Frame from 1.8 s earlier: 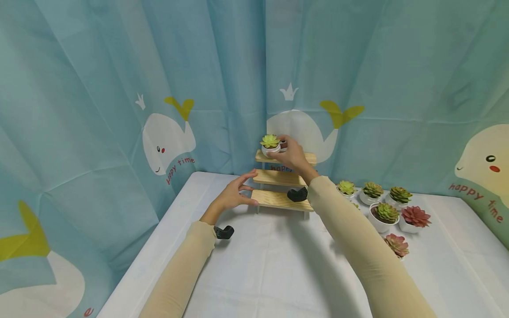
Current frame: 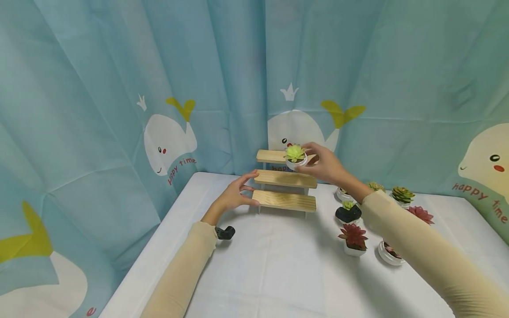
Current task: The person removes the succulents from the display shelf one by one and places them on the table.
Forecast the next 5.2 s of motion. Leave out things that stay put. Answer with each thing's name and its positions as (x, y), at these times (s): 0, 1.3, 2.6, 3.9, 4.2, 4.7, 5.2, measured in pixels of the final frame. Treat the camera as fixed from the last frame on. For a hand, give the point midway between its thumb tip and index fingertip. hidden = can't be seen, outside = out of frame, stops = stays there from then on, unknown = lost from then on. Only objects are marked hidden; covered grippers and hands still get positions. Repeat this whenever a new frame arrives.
light green succulent in round white pot: (296, 157) (373, 192) (434, 241) (430, 252) stops
right hand: (298, 158) (377, 193) (438, 242) (435, 254) (435, 254) (436, 252) (440, 243)

